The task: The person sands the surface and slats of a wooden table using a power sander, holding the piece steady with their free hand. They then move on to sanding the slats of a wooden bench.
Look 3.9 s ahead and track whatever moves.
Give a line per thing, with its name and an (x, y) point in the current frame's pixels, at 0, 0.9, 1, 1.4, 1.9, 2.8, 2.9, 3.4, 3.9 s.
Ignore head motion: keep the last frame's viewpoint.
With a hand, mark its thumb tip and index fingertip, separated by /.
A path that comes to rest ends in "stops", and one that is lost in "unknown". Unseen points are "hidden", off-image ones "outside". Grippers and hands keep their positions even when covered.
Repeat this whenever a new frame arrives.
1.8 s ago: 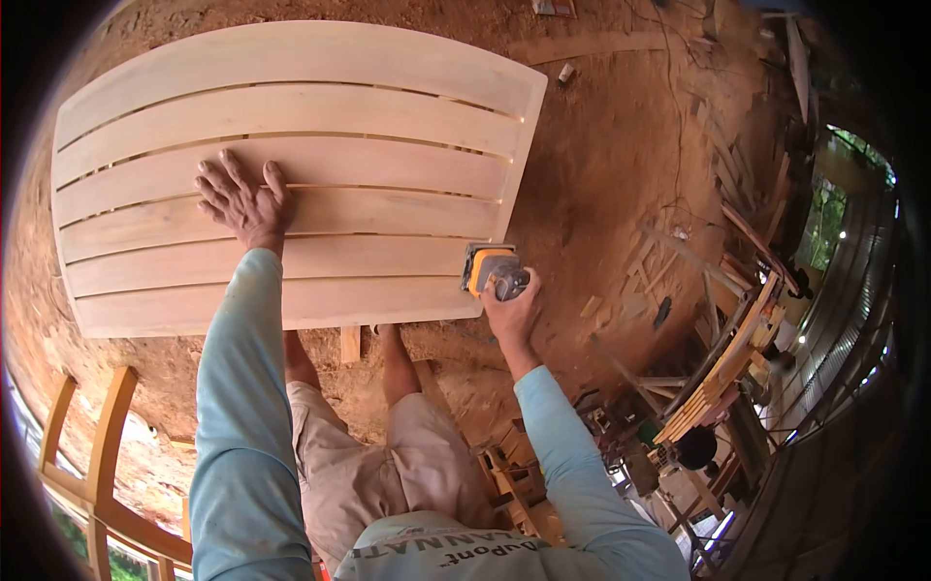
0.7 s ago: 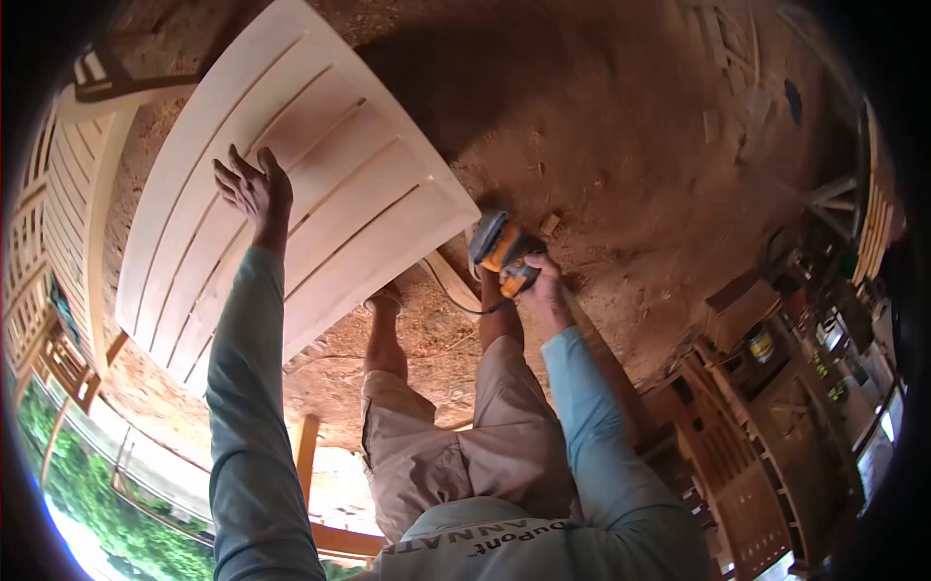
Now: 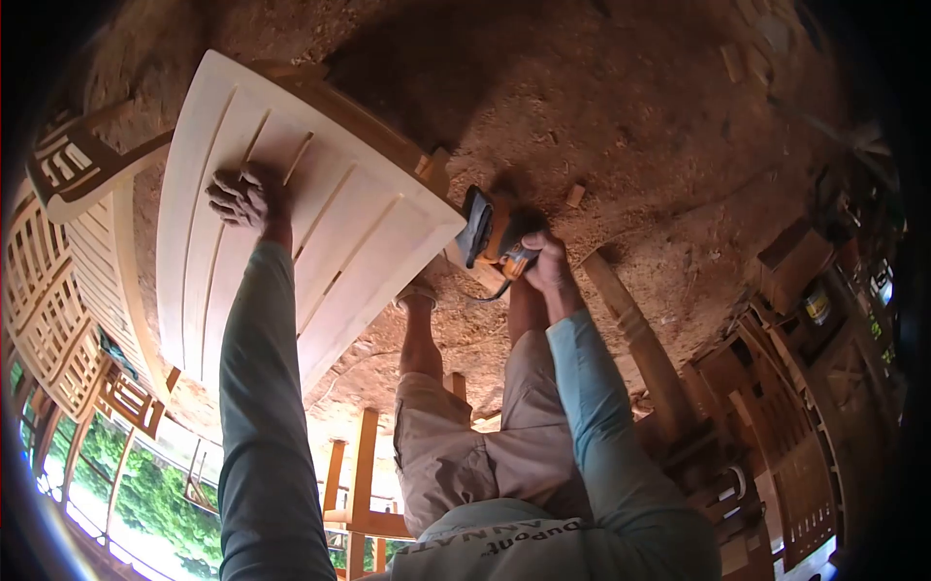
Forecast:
orange and black power sander: (498, 237) (383, 102) (370, 88) (317, 52) (262, 23) (302, 50) (320, 60) (399, 117) (481, 181)
black power cord: (482, 298) (437, 151) (424, 141) (369, 108) (321, 71) (351, 96) (366, 106) (438, 171) (524, 215)
right hand: (529, 238)/(510, 218) (382, 74)/(384, 72) (365, 60)/(369, 63) (307, 26)/(312, 33) (251, 1)/(259, 10) (294, 22)/(300, 30) (311, 30)/(317, 37) (397, 88)/(397, 87) (484, 155)/(479, 146)

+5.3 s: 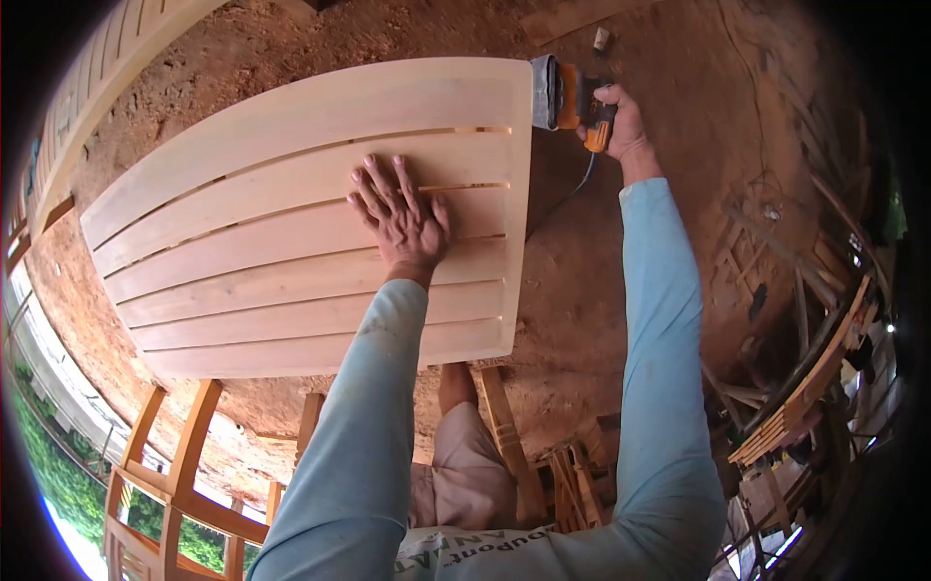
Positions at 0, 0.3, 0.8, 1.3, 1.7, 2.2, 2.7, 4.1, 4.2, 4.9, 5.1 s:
orange and black power sander: (572, 99) (561, 206) (542, 344) (541, 311) (557, 151) (575, 99) (557, 191) (500, 369) (504, 370) (540, 339) (540, 331)
black power cord: (573, 190) (554, 279) (551, 384) (539, 368) (576, 246) (565, 195) (551, 270) (444, 389) (458, 398) (545, 377) (542, 372)
right hand: (600, 89)/(583, 90) (589, 196)/(570, 183) (561, 337)/(553, 319) (549, 321)/(572, 296) (569, 142)/(593, 131) (601, 90)/(587, 94) (584, 173)/(566, 179) (519, 378)/(509, 356) (527, 379)/(516, 359) (560, 333)/(550, 314) (563, 325)/(552, 305)

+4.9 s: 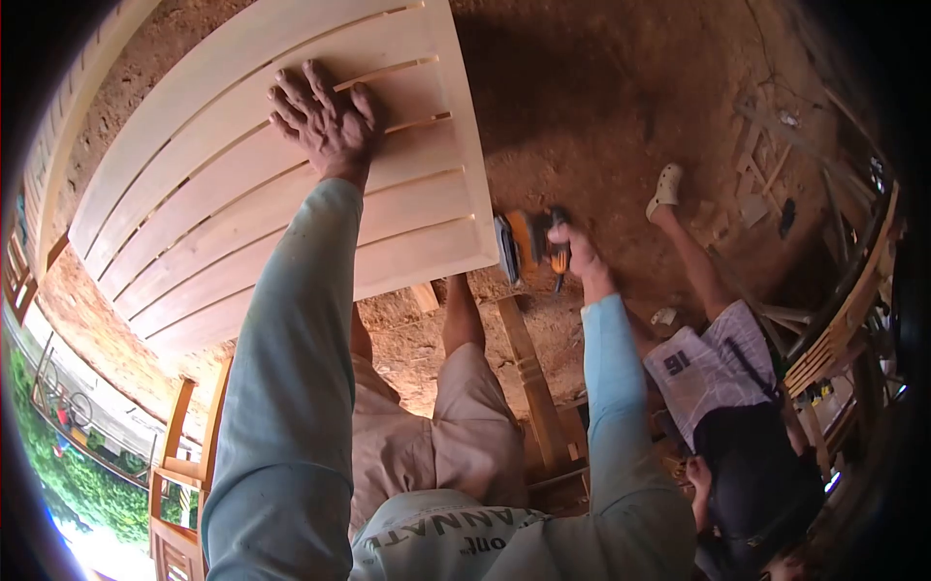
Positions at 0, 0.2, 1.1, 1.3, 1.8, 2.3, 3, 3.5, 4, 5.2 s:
orange and black power sander: (532, 244) (529, 233) (463, 298) (500, 289) (532, 252) (514, 78) outside outside (489, 71) (403, 163)
black power cord: (545, 289) (539, 282) (396, 319) (433, 313) (533, 297) (525, 161) (516, 27) (507, 21) (502, 166) (296, 373)
right hand: (555, 233)/(542, 214) (555, 220)/(541, 201) (488, 314)/(480, 285) (523, 305)/(514, 275) (556, 240)/(541, 223) (540, 58)/(521, 52) outside outside (493, 79)/(547, 43) (414, 168)/(480, 147)

